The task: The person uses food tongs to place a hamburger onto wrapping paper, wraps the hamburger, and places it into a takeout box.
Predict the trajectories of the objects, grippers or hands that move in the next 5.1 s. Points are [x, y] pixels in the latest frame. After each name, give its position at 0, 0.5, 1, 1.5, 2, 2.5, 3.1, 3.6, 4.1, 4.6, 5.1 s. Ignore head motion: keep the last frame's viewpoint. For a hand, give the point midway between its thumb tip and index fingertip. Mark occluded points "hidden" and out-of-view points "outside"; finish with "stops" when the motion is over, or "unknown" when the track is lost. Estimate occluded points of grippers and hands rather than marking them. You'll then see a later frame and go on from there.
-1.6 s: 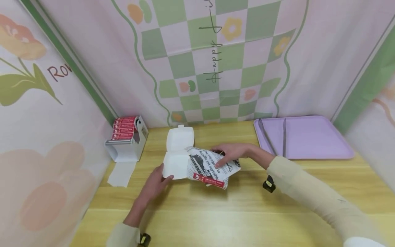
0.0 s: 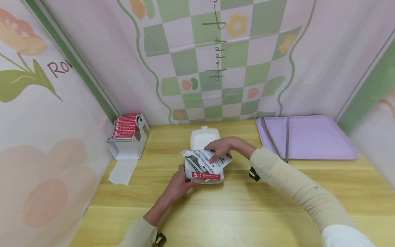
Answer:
hamburger wrapped in newsprint-style paper: [206, 165] [209, 166] [209, 167] [210, 167] [209, 167] [210, 167] [213, 164] [210, 172] hidden hidden hidden
white clamshell takeout box with red printed lid: [206, 152] [207, 152] [206, 151] [206, 151] [205, 151] [206, 152] [209, 155] [209, 161] stops
left hand: [202, 171] [212, 158] [222, 164] [226, 167] [227, 168] [228, 168] [221, 169] [211, 181] [214, 174] stops
right hand: [214, 159] [215, 158] [222, 152] [231, 138] [219, 129] [218, 136] [217, 144] [215, 159] [213, 163] stops

